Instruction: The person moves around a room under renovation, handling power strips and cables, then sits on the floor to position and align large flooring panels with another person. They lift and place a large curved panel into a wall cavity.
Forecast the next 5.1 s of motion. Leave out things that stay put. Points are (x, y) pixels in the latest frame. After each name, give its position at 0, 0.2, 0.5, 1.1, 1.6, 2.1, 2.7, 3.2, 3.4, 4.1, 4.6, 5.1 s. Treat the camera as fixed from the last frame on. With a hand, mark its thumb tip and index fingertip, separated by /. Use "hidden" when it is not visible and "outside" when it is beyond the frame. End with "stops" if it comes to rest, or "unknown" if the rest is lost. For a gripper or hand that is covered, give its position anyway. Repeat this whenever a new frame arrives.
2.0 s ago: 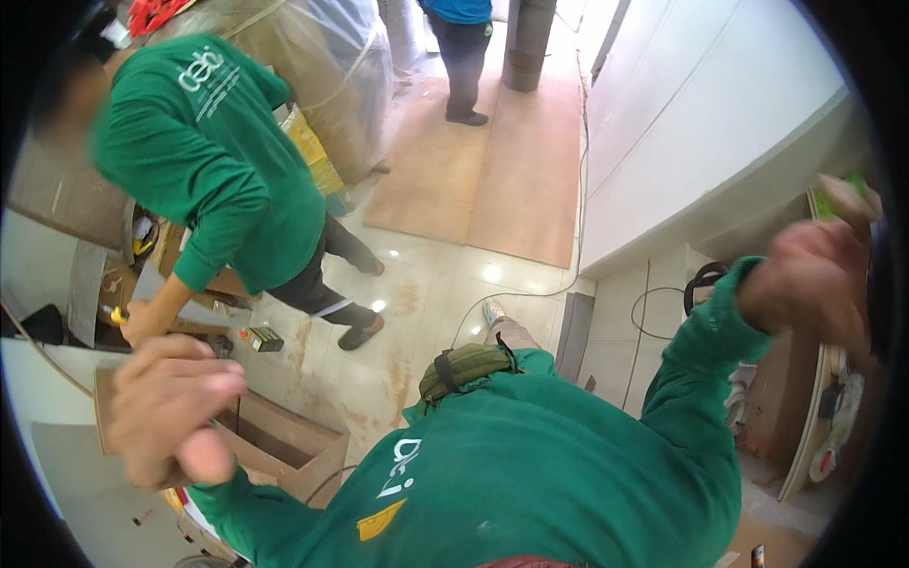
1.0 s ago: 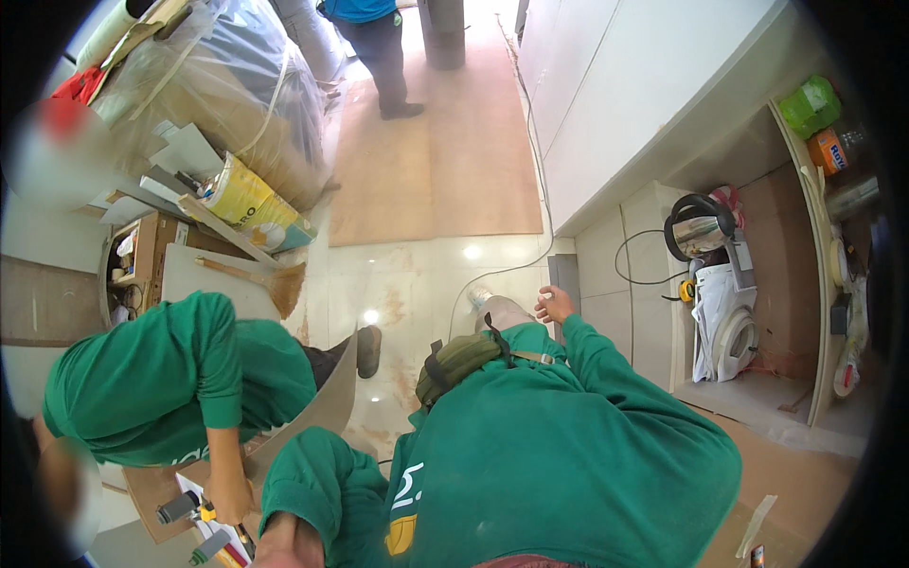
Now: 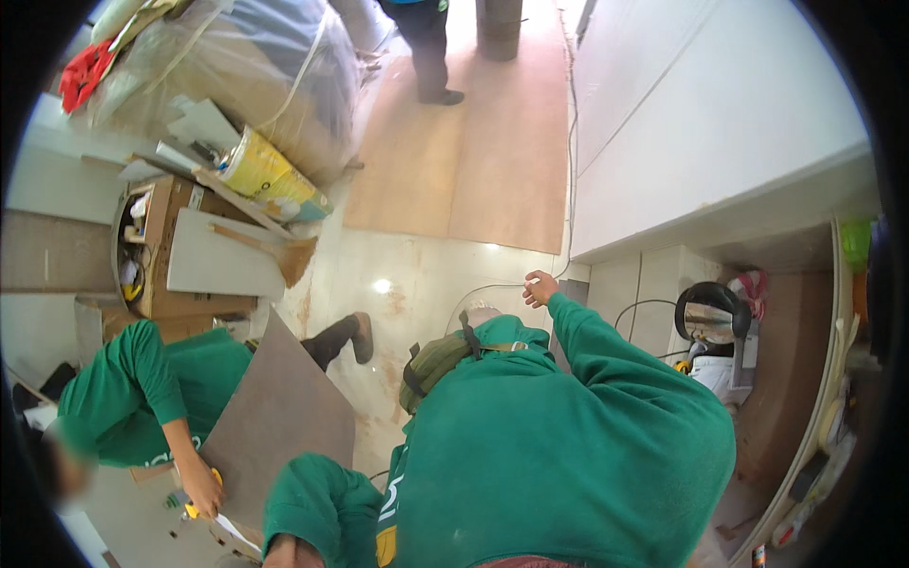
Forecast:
left hand: outside outside outside outside (299, 556)/(305, 555) (380, 372)/(375, 368) (408, 367)/(406, 364) (415, 264)/(416, 264) (410, 187)/(412, 190) (433, 140)/(434, 143) (467, 87)/(467, 91) (506, 29)/(503, 28)
right hand: (525, 285)/(526, 281) (526, 287)/(527, 283) (522, 282)/(521, 279) (520, 283)/(519, 280) (514, 279)/(512, 275) (516, 271)/(515, 267) (530, 266)/(529, 263) (548, 191)/(547, 192) (544, 143)/(544, 144) (560, 102)/(558, 102) (558, 59)/(557, 61) (561, 32)/(561, 33)

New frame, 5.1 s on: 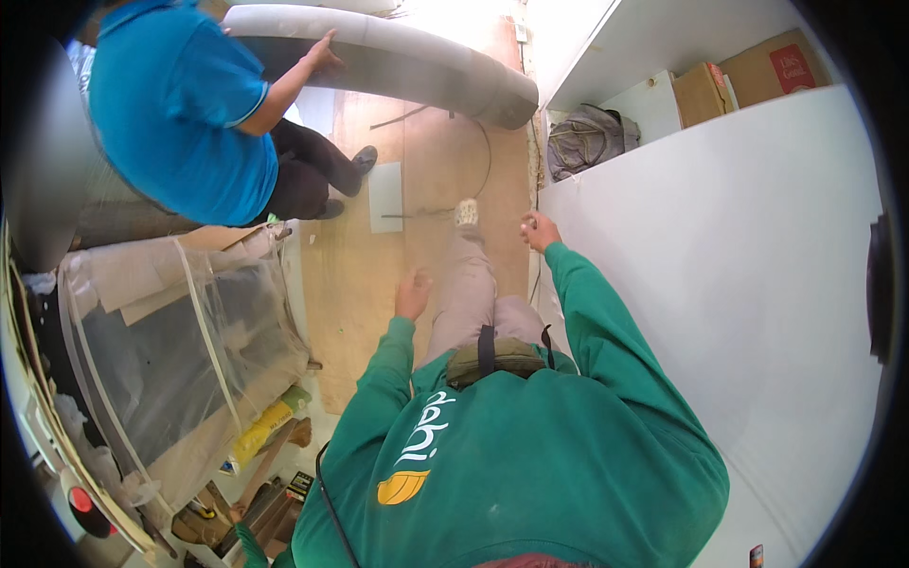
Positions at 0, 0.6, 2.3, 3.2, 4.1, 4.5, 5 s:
large grey rolled laminate sheet: (391, 60) (377, 64) (423, 118) (432, 130) stops
dark tie strap: (480, 85) (480, 85) (473, 96) (473, 112) (470, 109) (456, 113) (420, 143)
left hand: (426, 280)/(423, 268) (422, 137)/(403, 159) (418, 140)/(430, 133) (470, 118)/(460, 103) (467, 116)/(464, 114) (451, 127)/(450, 125) (432, 184)/(426, 184)
right hand: (521, 225)/(521, 218) (506, 110)/(507, 105) (459, 103)/(467, 93) (478, 112)/(480, 107) (503, 77)/(513, 68) (473, 123)/(474, 110) (466, 123)/(463, 106)

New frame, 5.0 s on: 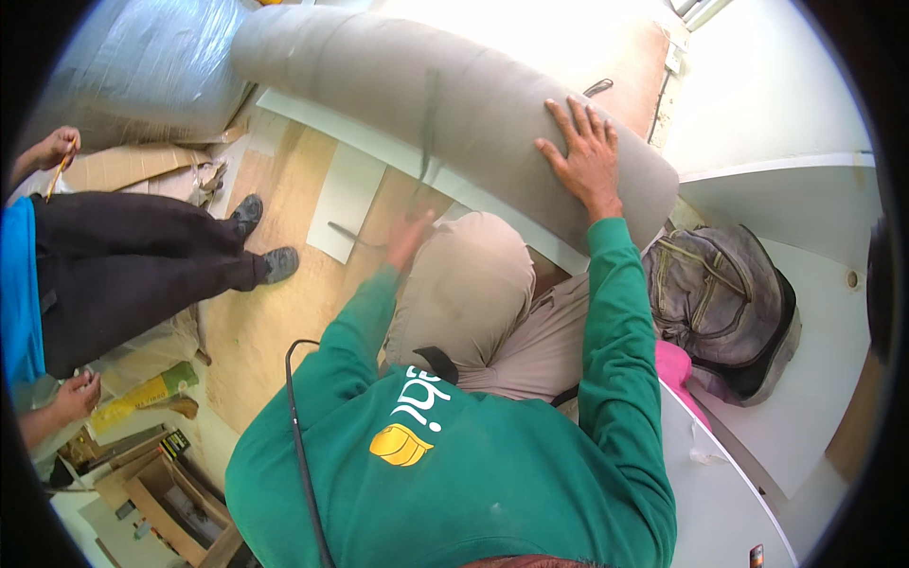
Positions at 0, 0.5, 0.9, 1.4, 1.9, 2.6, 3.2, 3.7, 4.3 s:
large grey rolled laminate sheet: (454, 111) (452, 94) (457, 82) (442, 96) (451, 101) (502, 126) (493, 129) (498, 122) (512, 92)
small white laminate offcut: (345, 202) (345, 202) (345, 202) (345, 202) (345, 202) (345, 194) (426, 236) (455, 224) (307, 205)
dark tie strap: (429, 135) (409, 148) (398, 141) (388, 149) (414, 155) (385, 155) stops
left hand: (428, 215)/(422, 208) (429, 174)/(431, 180) (427, 172)/(426, 175) (421, 181)/(414, 181) (422, 153)/(435, 147) (344, 217)/(309, 206) (415, 239)/(413, 232) (414, 245)/(408, 229) (271, 229)/(260, 208)
right hand: (541, 139)/(551, 102) (545, 108)/(561, 75) (523, 113)/(543, 71) (675, 161)/(704, 178) (648, 212)/(649, 200) (681, 150)/(676, 148) (683, 148)/(679, 144) (679, 145)/(677, 142) (656, 129)/(653, 133)

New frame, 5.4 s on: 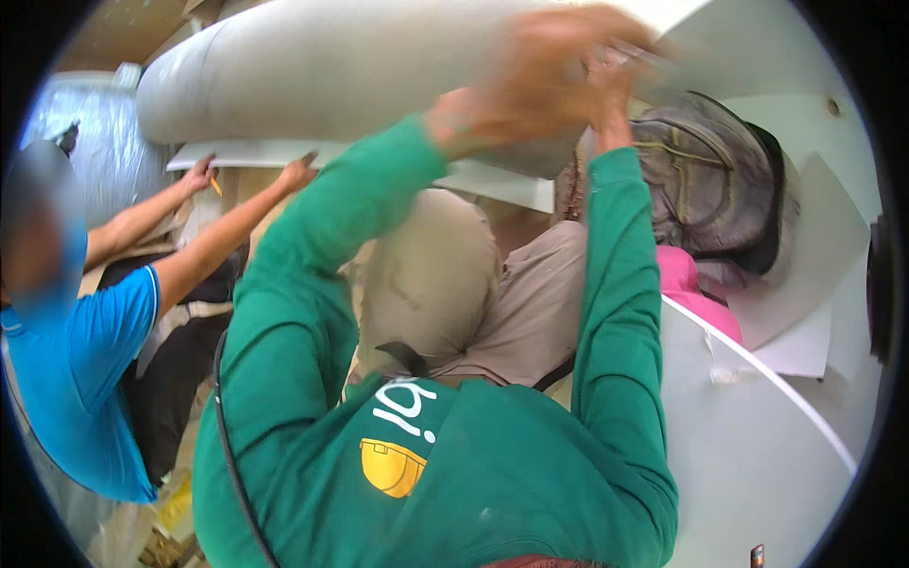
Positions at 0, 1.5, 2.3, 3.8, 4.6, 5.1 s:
large grey rolled laminate sheet: (362, 74) (349, 92) (344, 92) (341, 79) (340, 80) (335, 54)
left hand: (633, 91)/(657, 78) (344, 257)/(345, 256) (384, 187)/(380, 195) (391, 201)/(395, 214) (392, 209)/(395, 233) (401, 214)/(406, 227)
right hand: (577, 43)/(586, 48) (561, 19)/(560, 22) (574, 24)/(571, 28) (553, 52)/(563, 48) (525, 50)/(530, 29) (526, 67)/(533, 55)

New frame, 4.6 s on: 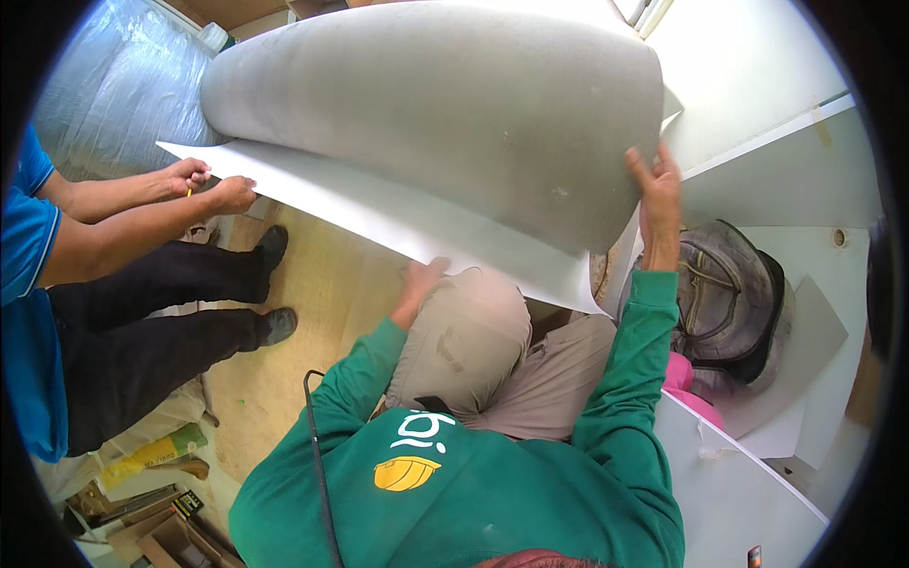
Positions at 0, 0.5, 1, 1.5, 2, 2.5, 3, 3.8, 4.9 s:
large grey rolled laminate sheet: (447, 121) (452, 94) (470, 45) (505, 37) (474, 80) (474, 57) (484, 71) (516, 67) (305, 99)
dark tie strap: hidden hidden hidden (472, 293) (474, 245) (486, 232) (468, 183) hidden hidden
left hand: (447, 259)/(442, 282) (453, 267)/(451, 280) (432, 243)/(444, 254) (452, 170)/(490, 173) (476, 171)/(481, 174) (479, 193)/(486, 182) (455, 140)/(468, 129) (452, 134)/(468, 123) (258, 393)/(289, 371)
right hand: (623, 161)/(627, 139) (621, 178)/(625, 166) outside/(661, 5) outside (645, 191)/(657, 177) (668, 92)/(667, 96) (736, 31)/(725, 37) unknown

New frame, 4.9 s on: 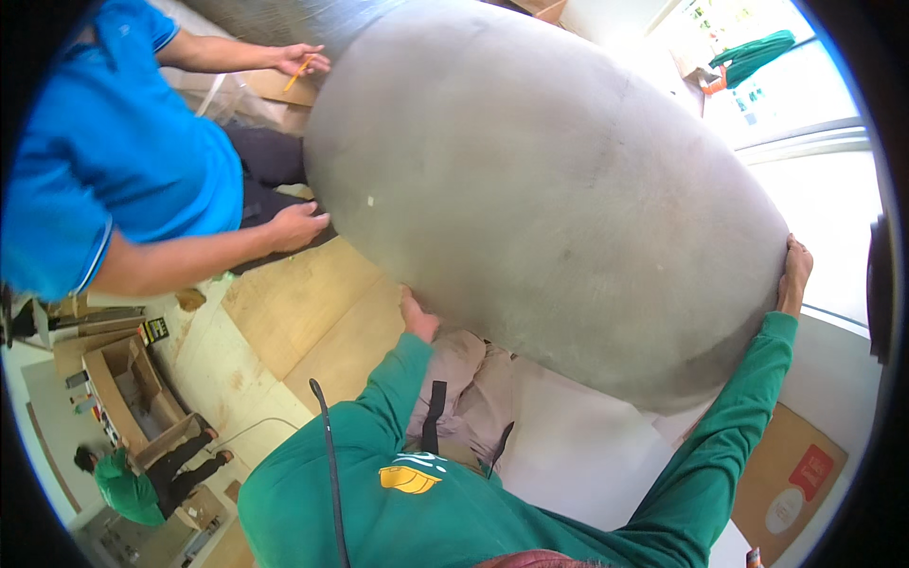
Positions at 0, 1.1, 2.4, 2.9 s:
large grey rolled laminate sheet: (540, 206) (488, 332) (320, 485) (298, 560)
left hand: (405, 280)/(423, 275) (296, 319)/(309, 318) (168, 402)/(178, 393) (272, 540)/(271, 526)
right hand: (791, 235)/(785, 240) (691, 425)/(690, 409) outside (312, 495)/(365, 525)

